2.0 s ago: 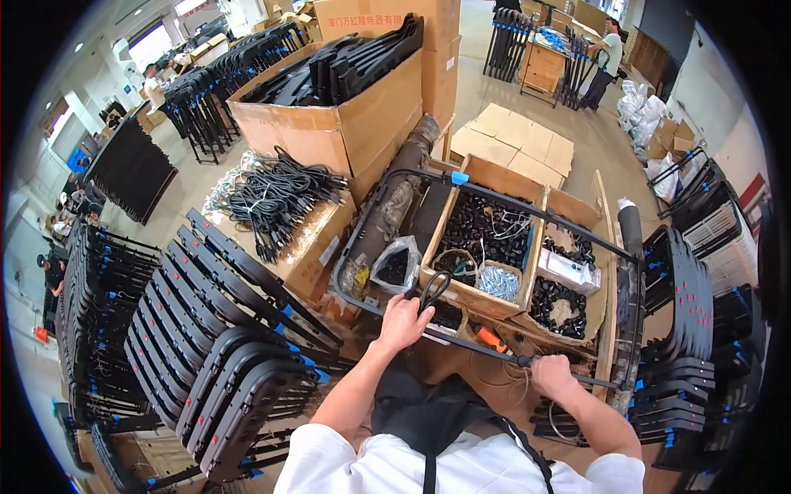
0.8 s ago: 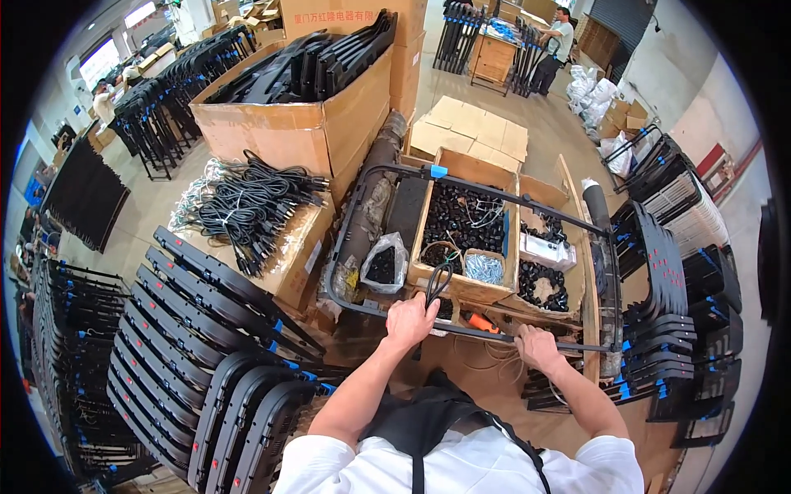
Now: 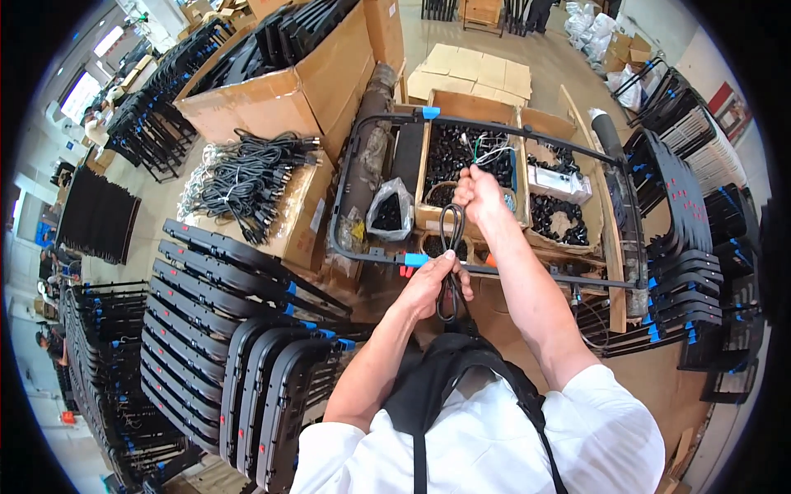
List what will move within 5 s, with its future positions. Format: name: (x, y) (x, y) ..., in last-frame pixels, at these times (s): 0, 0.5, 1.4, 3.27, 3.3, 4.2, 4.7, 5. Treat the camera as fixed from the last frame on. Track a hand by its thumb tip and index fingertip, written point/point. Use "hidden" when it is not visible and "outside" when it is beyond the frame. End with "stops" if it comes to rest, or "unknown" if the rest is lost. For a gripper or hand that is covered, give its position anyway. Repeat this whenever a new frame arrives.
black power cord: (451, 253) (443, 256) (404, 287) (401, 302) (400, 301) (375, 295) stops
left hand: (449, 251)/(457, 270) (443, 272)/(449, 293) (368, 285)/(359, 261) (376, 284)/(382, 290) (374, 281)/(380, 287) (361, 268)/(363, 271) stops
right hand: (472, 165)/(464, 174) (479, 110)/(470, 117) (417, 285)/(416, 315) (411, 303)/(411, 314) (409, 300)/(408, 311) (378, 295)/(371, 306) (375, 292)/(369, 303) (373, 289)/(367, 298)

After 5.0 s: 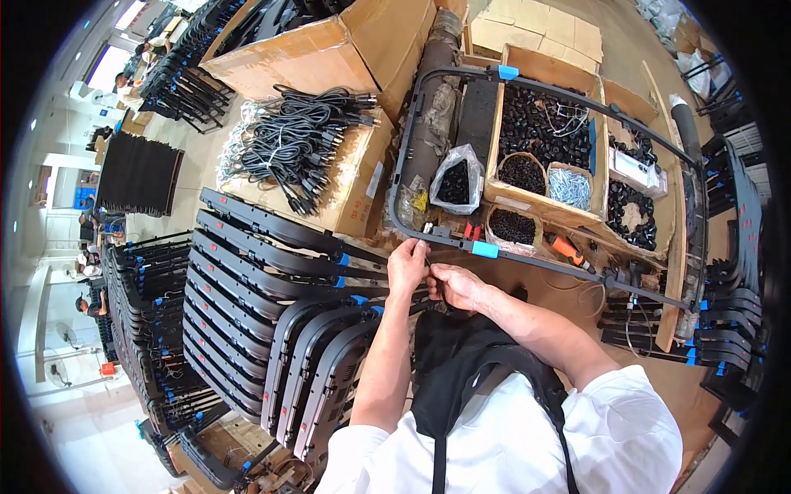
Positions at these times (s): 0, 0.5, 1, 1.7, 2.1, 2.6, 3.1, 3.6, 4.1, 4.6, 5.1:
black power cord: (430, 266) (418, 268) (421, 267) (418, 270) (416, 254) (420, 230) stops
left hand: (422, 242)/(424, 247) (411, 274)/(417, 273) (421, 272)/(429, 278) (423, 285)/(431, 287) (409, 266)/(413, 268) (419, 245)/(424, 245) (422, 243)/(426, 246) stops
right hand: (431, 265)/(423, 275) (420, 252)/(411, 258) (441, 253)/(443, 258) (424, 217)/(427, 227) (432, 192)/(430, 205) (450, 134)/(442, 141) (418, 186)/(428, 199) (415, 188)/(421, 198) (455, 182)/(453, 182) (454, 204)/(457, 200) (454, 194)/(455, 191)

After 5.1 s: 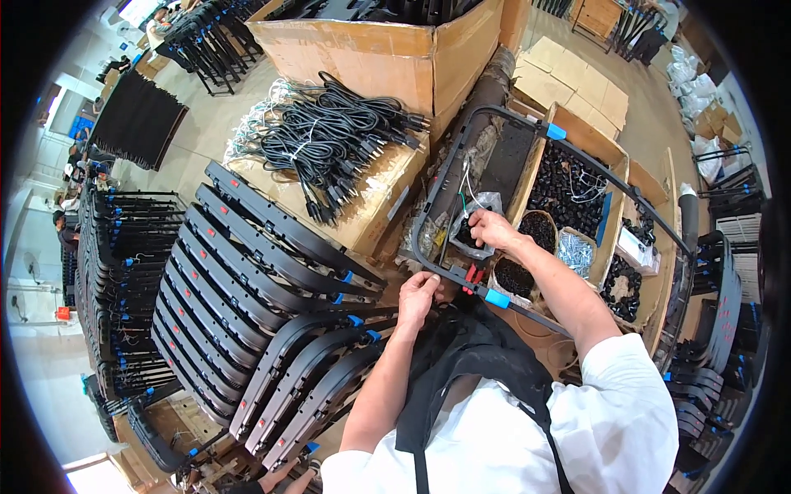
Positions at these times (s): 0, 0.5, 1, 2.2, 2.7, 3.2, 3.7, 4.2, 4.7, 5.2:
black power cord: (440, 262) (440, 261) (438, 269) (429, 292) (421, 295) (419, 297) (423, 294) (431, 289) (437, 290) (440, 289)
small black plastic cord clip: (472, 230) (474, 268) (449, 288) (434, 283) (428, 287) (427, 286) (429, 285) (431, 293) (437, 293) (437, 289)
red-handled pliers: (475, 273) (475, 273) (475, 273) (475, 273) (475, 273) (475, 273) (475, 273) (467, 283) (476, 289) (454, 313)
left hand: (437, 276)/(439, 279) (438, 273)/(440, 275) (437, 270)/(434, 274) (435, 294)/(436, 290) (428, 292)/(428, 286) (431, 291)/(433, 288) (430, 288)/(434, 288) (431, 296)/(432, 297) (438, 295)/(440, 295) (438, 291)/(441, 291)
right hand: (472, 235)/(474, 233) (481, 265)/(474, 265) (453, 289)/(449, 286) (441, 278)/(431, 276) (436, 285)/(434, 277) (435, 289)/(428, 284) (434, 290)/(431, 285) (455, 297)/(475, 275) (465, 299)/(465, 303) (458, 331)/(461, 302)

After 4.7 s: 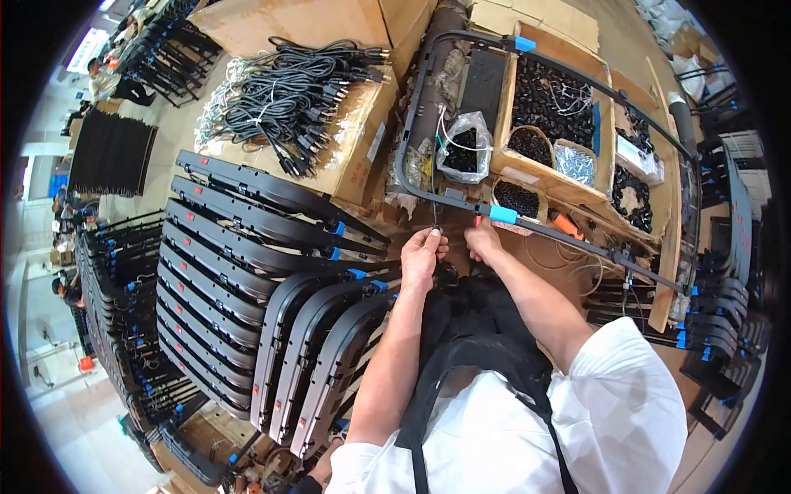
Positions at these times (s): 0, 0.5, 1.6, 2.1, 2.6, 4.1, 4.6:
black power cord: (435, 222) (433, 216) (414, 211) (436, 195) stops
red-handled pliers: (478, 221) (460, 249) (452, 250) (449, 247) (429, 246) stops
left hand: (438, 231)/(441, 230) (437, 226)/(440, 227) (420, 220)/(420, 218) (421, 173)/(408, 175) (448, 174)/(433, 174) (454, 169)/(440, 174) (444, 167)/(427, 174)
right hand: (469, 233)/(470, 238) (468, 265)/(465, 234) (458, 283)/(458, 228) (446, 276)/(453, 224) (412, 266)/(442, 221) (420, 265)/(445, 218) (419, 265)/(429, 227)

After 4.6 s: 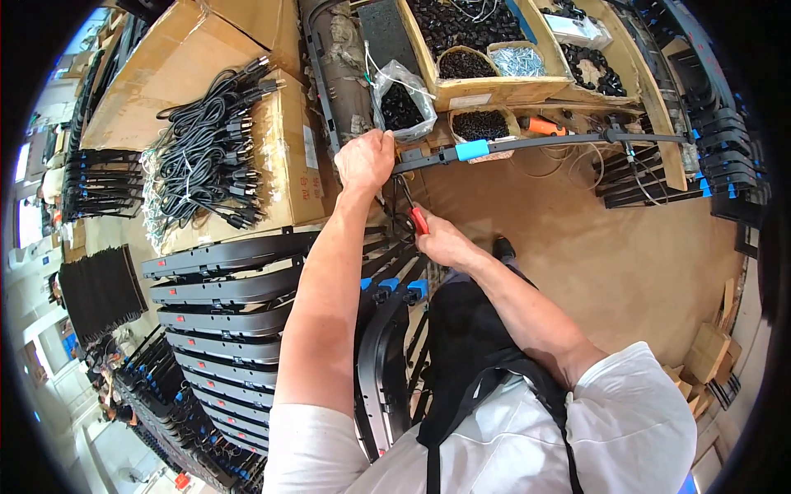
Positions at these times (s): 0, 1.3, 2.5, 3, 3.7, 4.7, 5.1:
red-handled pliers: (417, 216) (445, 157) stops
black vented plastic cover: hidden hidden (129, 64) hidden (396, 47) (351, 90) (346, 73)
left hand: (391, 132)/(380, 148) (386, 118)/(382, 119) (147, 53)/(130, 89) unknown
right hand: (420, 242)/(411, 199) (493, 215)/(484, 209) (533, 82)/(527, 85) (516, 77)/(507, 75) (400, 54)/(390, 44) (361, 103)/(356, 101) (463, 31)/(456, 35)

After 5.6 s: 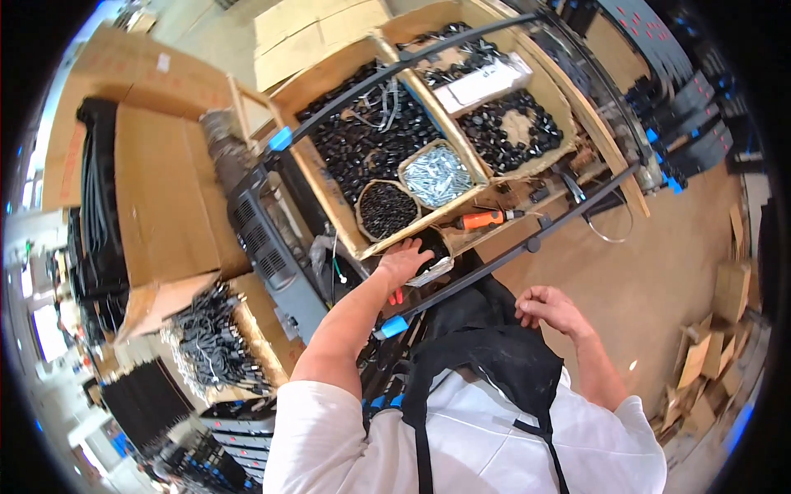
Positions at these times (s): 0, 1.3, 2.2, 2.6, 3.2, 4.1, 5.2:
handful of small black screws: hidden (417, 256) (432, 250) (408, 262) (386, 297) hidden hidden
orange power screwdriver: (483, 220) (517, 235) (564, 283) (486, 256) (414, 281) (228, 260) (233, 284)
left hand: (416, 264)/(427, 257) (425, 241)/(425, 245) (420, 223)/(432, 221) (379, 255)/(391, 250) (358, 294)/(367, 284) (289, 283)/(281, 278) (289, 281)/(283, 275)
right hand: (522, 303)/(520, 309) (509, 229)/(502, 224) (528, 294)/(538, 251) (467, 276)/(438, 244) (409, 305)/(373, 276) (242, 276)/(224, 248) (251, 293)/(233, 282)

